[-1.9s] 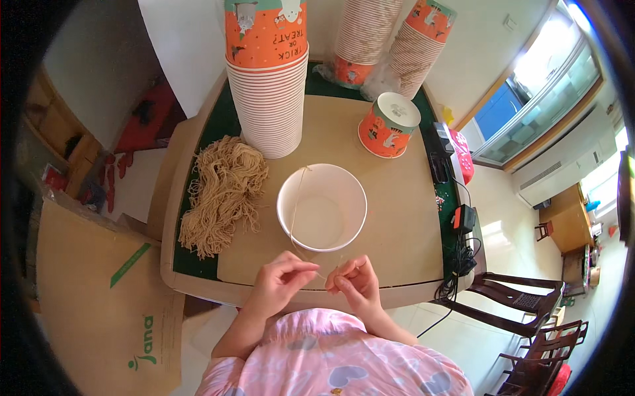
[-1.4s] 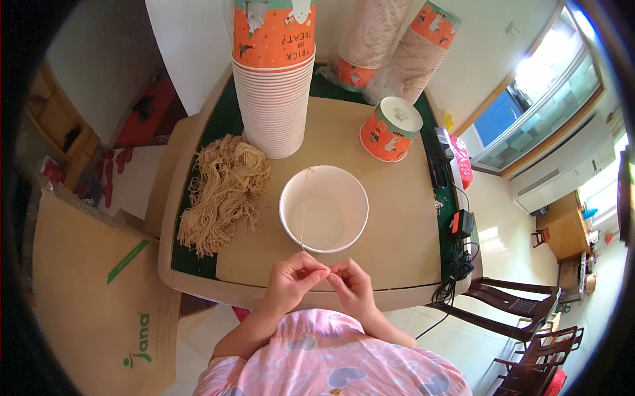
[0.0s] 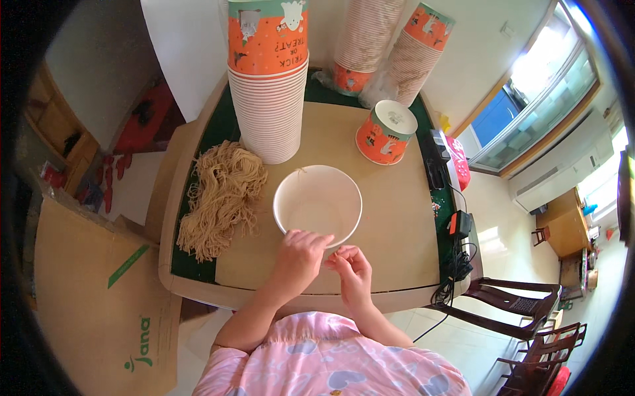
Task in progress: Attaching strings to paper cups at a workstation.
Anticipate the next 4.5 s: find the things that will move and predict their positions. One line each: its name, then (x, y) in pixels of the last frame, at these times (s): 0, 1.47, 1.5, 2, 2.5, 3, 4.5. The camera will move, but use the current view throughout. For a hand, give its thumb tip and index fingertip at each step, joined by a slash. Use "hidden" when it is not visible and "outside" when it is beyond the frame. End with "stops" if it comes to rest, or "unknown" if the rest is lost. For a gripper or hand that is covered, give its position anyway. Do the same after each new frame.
piece of tan twine: (322, 259) (328, 255) (328, 255) (331, 271) (331, 275) (337, 292) (304, 251)
left hand: (323, 251)/(331, 238) (335, 262)/(337, 235) (334, 261)/(336, 235) (333, 246)/(342, 239) (337, 244)/(335, 243) (334, 285)/(339, 276) (339, 276)/(342, 270)
right hand: (337, 257)/(338, 259) (348, 258)/(349, 252) (346, 257)/(347, 250) (354, 260)/(350, 257) (350, 265)/(354, 261) (360, 281)/(365, 273) (350, 273)/(352, 271)

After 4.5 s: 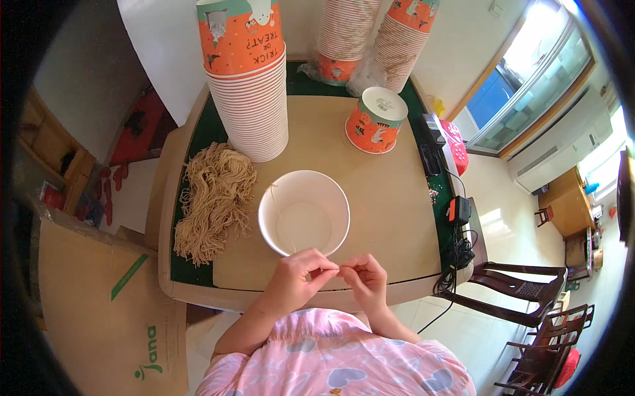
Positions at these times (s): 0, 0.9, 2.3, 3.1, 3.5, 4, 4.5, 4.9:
piece of tan twine: (296, 249) (317, 246) (276, 217) (331, 231) (333, 228) (345, 234) stops
left hand: (333, 273)/(335, 267) (311, 247)/(323, 233) (325, 242)/(331, 234) (327, 237)/(325, 227) (326, 237)/(330, 216) (340, 238)/(337, 236) stops
right hand: (344, 269)/(347, 267) (329, 246)/(328, 248) (334, 244)/(331, 246) (335, 241)/(338, 223) (334, 241)/(344, 221) (354, 229)/(367, 214) (351, 233)/(349, 223) (351, 232)/(357, 230)

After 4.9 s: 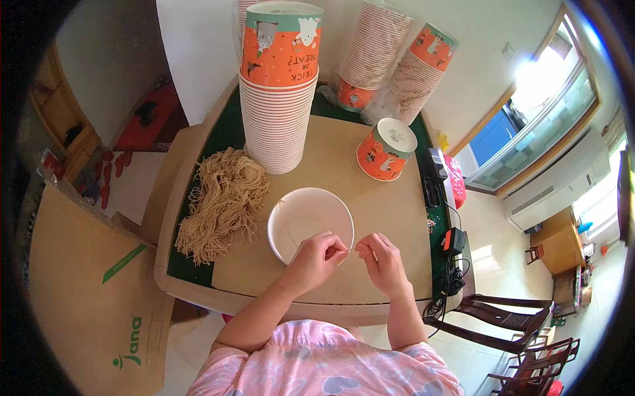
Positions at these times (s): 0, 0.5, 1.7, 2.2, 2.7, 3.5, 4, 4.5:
piece of tan twine: (348, 251) (344, 241) (280, 238) (279, 245) stops
left hand: (345, 253)/(340, 253) (340, 241)/(346, 232) (340, 257)/(339, 256) (341, 267)/(339, 265) (342, 267)/(339, 263) (343, 257)/(330, 271) (340, 267)/(337, 266) (341, 274)/(337, 271)
right hand: (356, 249)/(362, 248) (337, 259)/(342, 256) (342, 261)/(345, 260) (347, 263)/(346, 263) (350, 261)/(348, 263) (330, 272)/(337, 272) (345, 265)/(347, 268) (348, 265)/(344, 266)

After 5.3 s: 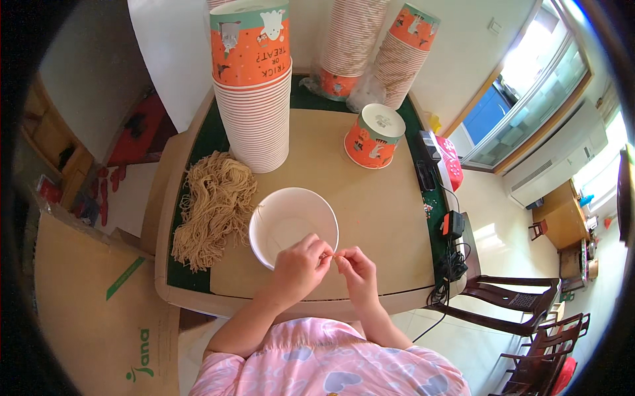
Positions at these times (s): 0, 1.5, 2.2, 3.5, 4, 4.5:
piece of tan twine: (278, 241) (267, 235) (276, 240) (276, 227) (285, 219) (274, 234)
left hand: (328, 259)/(327, 256) (318, 252)/(315, 248) (321, 257)/(326, 249) (315, 250)/(314, 248) (319, 255)/(319, 246) (315, 251)/(314, 241)
right hand: (337, 259)/(335, 256) (325, 258)/(327, 253) (329, 257)/(330, 253) (323, 256)/(326, 251) stops

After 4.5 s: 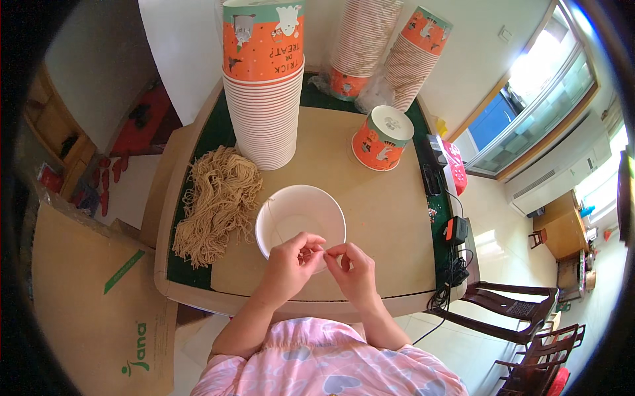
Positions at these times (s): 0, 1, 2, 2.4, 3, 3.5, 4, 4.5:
orange Halloween paper cup with white interior: (301, 224) (301, 224) (301, 224) (301, 224) (301, 224) (301, 224) (307, 231) (314, 228)
piece of tan twine: (279, 233) (291, 218) (294, 216) (283, 230) (278, 234) (278, 235) (352, 230) hidden
left hand: (321, 252)/(320, 242) (324, 249)/(319, 249) (323, 246)/(317, 247) (320, 256)/(315, 255) (335, 258)/(330, 259) (337, 258)/(335, 261) (292, 193)/(296, 185) (298, 197)/(295, 196)
right hand: (326, 258)/(331, 253) (325, 255)/(330, 253) (326, 255)/(328, 253) (332, 253)/(332, 248) (338, 259)/(341, 253) (340, 263)/(344, 260) (351, 205)/(352, 202) (339, 210)/(335, 205)

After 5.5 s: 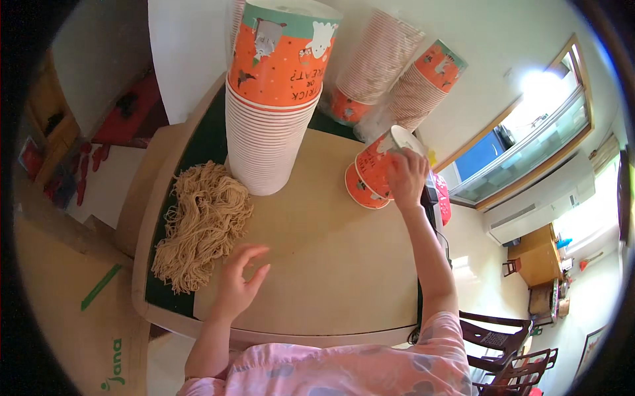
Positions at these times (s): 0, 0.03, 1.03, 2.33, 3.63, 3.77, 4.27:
orange Halloween paper cup with white interior: (282, 54) (282, 54) (282, 54) (280, 53) (311, 260) stops
left hand: (268, 269)/(266, 251) (264, 270)/(262, 253) (277, 278)/(278, 277) (232, 91)/(233, 94) (229, 268)/(226, 265) (232, 270)/(229, 267) (231, 266)/(225, 264)
right hand: (391, 166)/(394, 153) (386, 169)/(390, 156) (383, 256)/(399, 242) (317, 94)/(315, 101) (359, 281)/(353, 278) (362, 295)/(357, 292) (290, 330)/(285, 327)

